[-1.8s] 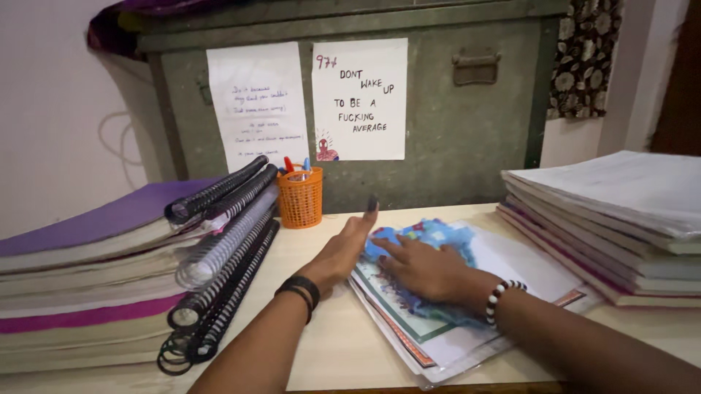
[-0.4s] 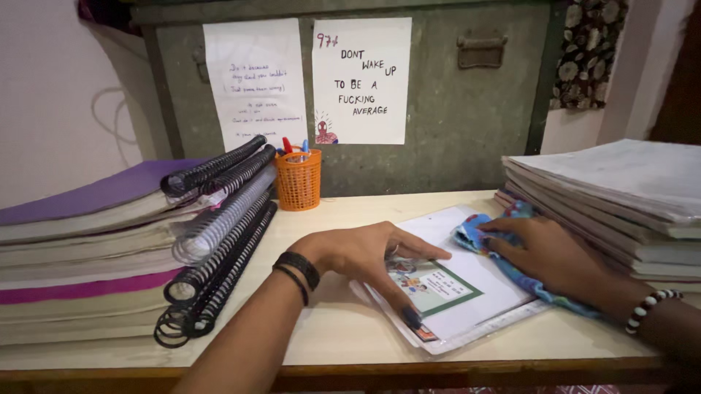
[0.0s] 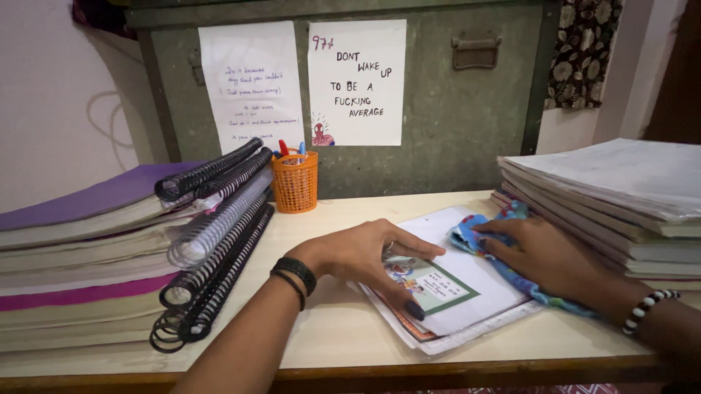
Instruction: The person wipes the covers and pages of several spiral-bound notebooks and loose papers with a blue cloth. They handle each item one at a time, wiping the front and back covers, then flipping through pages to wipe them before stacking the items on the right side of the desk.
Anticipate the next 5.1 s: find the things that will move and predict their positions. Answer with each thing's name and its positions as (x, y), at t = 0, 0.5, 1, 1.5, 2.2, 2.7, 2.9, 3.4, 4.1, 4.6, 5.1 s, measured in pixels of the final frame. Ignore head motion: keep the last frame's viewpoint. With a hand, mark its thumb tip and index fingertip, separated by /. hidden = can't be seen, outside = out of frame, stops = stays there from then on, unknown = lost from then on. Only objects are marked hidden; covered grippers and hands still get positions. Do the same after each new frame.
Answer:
blue patterned cloth: (502, 246) (499, 247) (457, 213) (449, 250) (493, 232) (465, 189) (411, 223) (447, 201) (498, 170) (505, 145) (485, 201)
white sheet with green label: (451, 276) (446, 257) (415, 245) (409, 247) (415, 194) (416, 199) (388, 200) (385, 158) (378, 151) (388, 127) (381, 199)
left hand: (406, 304)/(438, 255) (426, 240)/(430, 232) (412, 219)/(416, 222) (415, 229)/(416, 241) (372, 180)/(371, 182) (388, 194)/(384, 194) (376, 187)/(375, 166) (345, 143)/(346, 143) (295, 136)/(298, 142) (292, 150)/(300, 146) (318, 165)/(322, 164)
right hand: (480, 245)/(478, 230) (485, 236)/(478, 217) (471, 244)/(449, 210) (460, 274)/(433, 240) (487, 247)/(489, 226) (469, 152)/(460, 133) (401, 184)/(396, 123) (439, 189)/(438, 168) (496, 157)/(499, 148) (505, 118)/(506, 100) (489, 167)/(502, 149)

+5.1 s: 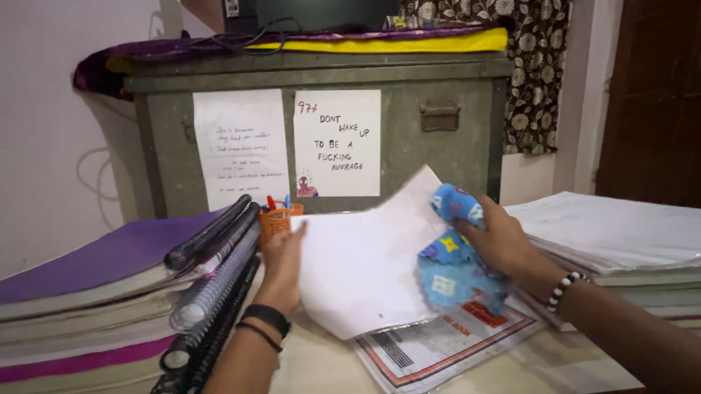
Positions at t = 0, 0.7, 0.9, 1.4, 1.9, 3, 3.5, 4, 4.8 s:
blue patterned cloth: (458, 254) (423, 293) (395, 320) (425, 338) (474, 292) (450, 286) (492, 284) (470, 209) (537, 281)
white sheet with green label: (367, 263) (396, 298) (396, 287) (393, 296) (399, 297) (400, 271) (416, 236) (378, 244) (421, 313)
left hand: (308, 223)/(311, 221) (338, 277)/(329, 258) (338, 275)/(329, 254) (343, 277)/(331, 255) (347, 270)/(336, 245) (306, 224)/(329, 242) (369, 247)/(345, 237) (330, 255)/(319, 250) (350, 287)/(325, 283)
right hand: (459, 224)/(469, 208) (393, 298)/(376, 289) (387, 340)/(361, 320) (412, 366)/(388, 340) (467, 302)/(433, 276) (427, 317)/(434, 287) (485, 208)/(485, 227) (469, 239)/(452, 220) (486, 305)/(491, 302)

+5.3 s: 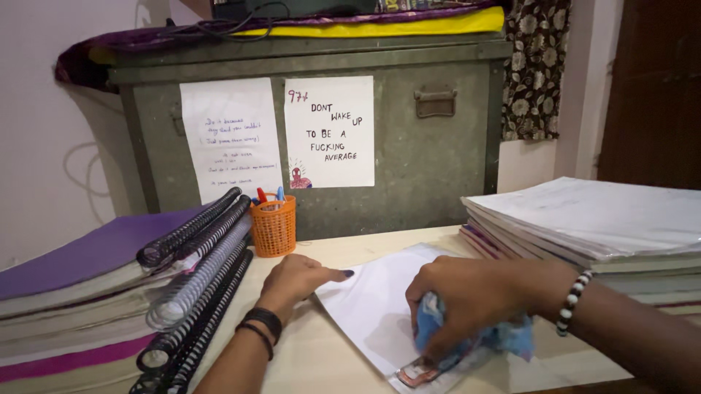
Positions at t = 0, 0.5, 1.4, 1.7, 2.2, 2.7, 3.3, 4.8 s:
blue patterned cloth: (466, 331) (455, 318) (496, 303) (519, 292) (478, 305) (391, 285) (444, 299) (527, 299)
white sheet with green label: (389, 301) (401, 281) (408, 274) (419, 271) (389, 280) (375, 306) (379, 304) (402, 307)
orange-bordered exercise book: (422, 367) (395, 325) (370, 313) (385, 316) (361, 337) (396, 359) (414, 348) (407, 346)
left hand: (344, 279)/(318, 289) (332, 254)/(332, 241) (324, 260)/(319, 231) (322, 252)/(314, 237) (314, 245)/(322, 248) (303, 247)/(321, 247) (306, 254)/(308, 244) (370, 291)/(338, 267)
right hand: (432, 359)/(429, 335) (426, 334)/(419, 327) (381, 343)/(413, 332) (405, 323)/(426, 318) (373, 345)/(388, 338) (384, 254)/(362, 248) (457, 301)/(437, 292) (483, 293)/(501, 291)

